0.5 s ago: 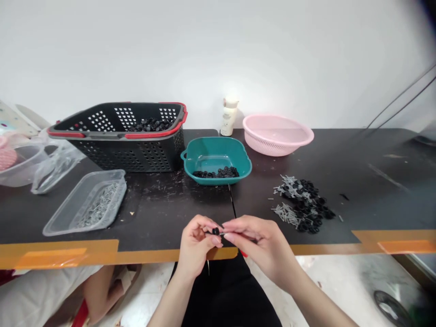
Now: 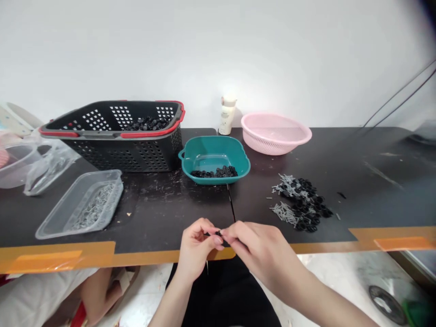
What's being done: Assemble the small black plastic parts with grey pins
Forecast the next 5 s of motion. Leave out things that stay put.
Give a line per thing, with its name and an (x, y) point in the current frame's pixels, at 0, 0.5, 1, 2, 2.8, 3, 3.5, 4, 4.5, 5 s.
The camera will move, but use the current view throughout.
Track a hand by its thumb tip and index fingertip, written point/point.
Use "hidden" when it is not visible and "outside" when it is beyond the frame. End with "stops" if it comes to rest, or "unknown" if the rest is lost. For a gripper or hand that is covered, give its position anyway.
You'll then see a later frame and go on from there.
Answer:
round black plastic cap: hidden hidden (280, 192) (226, 229) (230, 249) (231, 249) (238, 239) (234, 246) (232, 258) (234, 254)
small black plastic wheel: (218, 234) (212, 221) (213, 223) (220, 231) (222, 251) hidden hidden hidden hidden hidden
left hand: (222, 235)/(216, 234) (215, 223)/(211, 216) (217, 222)/(215, 221) (226, 234)/(221, 233) (238, 252)/(217, 258) (236, 249)/(227, 253) (237, 247)/(236, 240) (240, 261)/(236, 223) (239, 266)/(239, 239) (237, 264)/(239, 242)
right hand: (233, 235)/(232, 249) (279, 193)/(278, 190) (280, 192)/(274, 188) (231, 233)/(229, 220) (234, 252)/(230, 243) (236, 252)/(236, 240) (241, 242)/(245, 234) (236, 251)/(238, 240) (232, 259)/(235, 252) (233, 258)/(237, 251)

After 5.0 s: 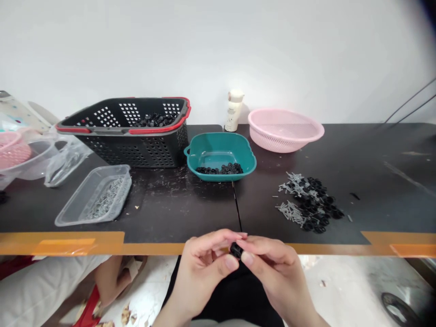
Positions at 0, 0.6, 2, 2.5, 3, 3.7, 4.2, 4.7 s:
round black plastic cap: (236, 250) (230, 245) (197, 208) stops
small black plastic wheel: hidden hidden hidden hidden (225, 161) (248, 205) (231, 239) (240, 240)
grey pin: hidden hidden (273, 205) (270, 217) (255, 203) (272, 210) (238, 242) (236, 240)
left hand: (240, 259)/(242, 238) (236, 251)/(234, 232) (228, 163)/(226, 159) (226, 165)/(224, 160) (228, 166)/(227, 161) (256, 212)/(250, 204) (237, 246)/(234, 239) (244, 241)/(243, 242)
right hand: (236, 253)/(240, 246) (232, 248)/(230, 241) (279, 205)/(279, 210) (275, 217)/(272, 215) (259, 203)/(262, 202) (279, 214)/(295, 219) (243, 243)/(260, 257) (250, 244)/(252, 248)

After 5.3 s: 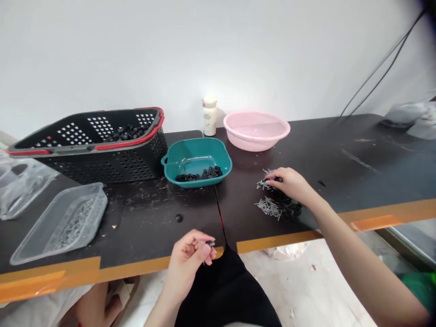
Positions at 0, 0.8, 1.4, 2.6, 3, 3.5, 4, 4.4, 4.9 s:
round black plastic cap: hidden (262, 196) (230, 240) (221, 246) (222, 255) (221, 253) (216, 256) (217, 256) (213, 264)
small black plastic wheel: (209, 243) (207, 246) (222, 253) hidden hidden hidden hidden hidden hidden
left hand: (214, 241)/(213, 243) (213, 246)/(211, 242) (214, 242)/(216, 254) (206, 246)/(205, 271) (209, 254)/(208, 279) (221, 250)/(217, 279) (219, 268)/(206, 279) (219, 265)/(206, 282) (219, 264)/(224, 252)
right hand: (265, 180)/(265, 180) (255, 201)/(263, 197) (222, 257)/(229, 230) (220, 258)/(222, 247) (224, 265)/(225, 253) (223, 259)/(220, 251) (218, 262)/(211, 252) (218, 261)/(210, 253) (215, 265)/(210, 269)

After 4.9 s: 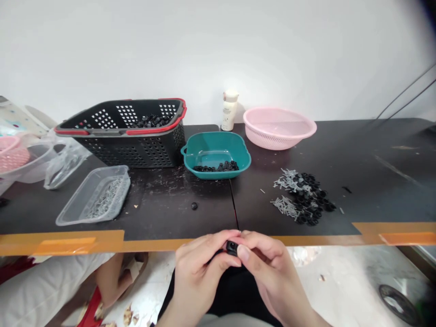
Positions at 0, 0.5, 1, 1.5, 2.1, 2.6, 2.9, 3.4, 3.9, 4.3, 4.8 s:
round black plastic cap: (232, 248) (215, 231) (200, 219) (197, 213) stops
round black plastic cap: hidden hidden hidden hidden hidden hidden hidden hidden hidden (295, 179) (266, 209)
small black plastic wheel: hidden hidden hidden hidden hidden hidden (249, 182) (229, 216) (228, 218) (223, 217) (236, 215)
grey pin: hidden hidden (263, 191) hidden hidden (261, 192) (280, 193) (234, 218) (232, 219) (227, 217) (242, 214)
left hand: (238, 248)/(247, 237) (217, 237)/(220, 222) (203, 219)/(200, 215) (219, 163)/(216, 161) (231, 164)/(229, 161) (245, 151)/(242, 150) (252, 169)/(250, 187) (232, 214)/(233, 217) (228, 218)/(230, 218) (222, 214)/(225, 216) (237, 216)/(236, 213)
right hand: (235, 248)/(230, 251) (224, 239)/(213, 236) (267, 192)/(266, 193) (261, 192)/(259, 190) (259, 188)/(255, 191) (265, 190)/(263, 186) (286, 198)/(310, 205) (240, 222)/(248, 238) (284, 187)/(283, 180) (293, 182)/(292, 179) (264, 215)/(260, 195)

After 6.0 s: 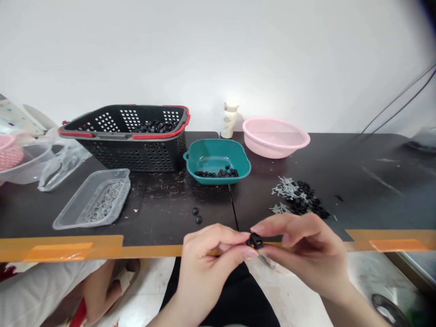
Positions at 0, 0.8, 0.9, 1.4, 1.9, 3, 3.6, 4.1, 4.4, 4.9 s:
round black plastic cap: (255, 240) (248, 235) (248, 237) (247, 238) (247, 241) hidden (207, 219) stops
small black plastic wheel: hidden hidden hidden hidden hidden hidden hidden hidden (235, 156) (253, 202)
left hand: (254, 249)/(252, 242) (249, 242)/(247, 245) (251, 244)/(243, 245) (250, 245)/(250, 253) (254, 250)/(250, 223) (216, 226)/(214, 221) (227, 162)/(223, 161) (234, 164)/(232, 161) (238, 160)/(236, 159) (259, 205)/(257, 199)
right hand: (258, 249)/(286, 250) (254, 239)/(271, 245) (256, 240)/(272, 248) (255, 238)/(269, 246) (255, 240)/(268, 245) (259, 210)/(253, 205) (273, 187)/(273, 187) (280, 183)/(277, 185) (286, 186)/(284, 190) (284, 191)/(285, 194)

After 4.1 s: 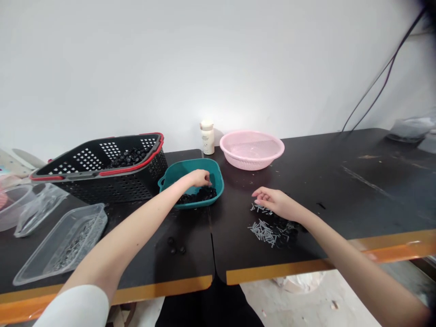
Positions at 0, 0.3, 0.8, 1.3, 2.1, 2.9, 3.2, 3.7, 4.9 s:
small black plastic wheel: hidden (208, 178) (217, 230) hidden hidden (193, 276) (191, 277) (201, 272) (193, 268)
grey pin: hidden hidden hidden hidden (278, 212) (198, 279) (194, 280) hidden hidden
left hand: (213, 184)/(212, 180) (211, 181)/(210, 180) (223, 234)/(221, 227) (256, 223)/(256, 228) (258, 212)/(254, 218) (182, 261)/(200, 271) (186, 271)/(197, 273) (200, 270)/(202, 267) (191, 267)/(195, 266)
right hand: (256, 200)/(255, 201) (261, 203)/(261, 206) (260, 208)/(262, 211) (252, 216)/(254, 220) (281, 214)/(278, 212) (204, 286)/(213, 299) (203, 282)/(205, 304) (268, 217)/(270, 215) (267, 213)/(265, 212)

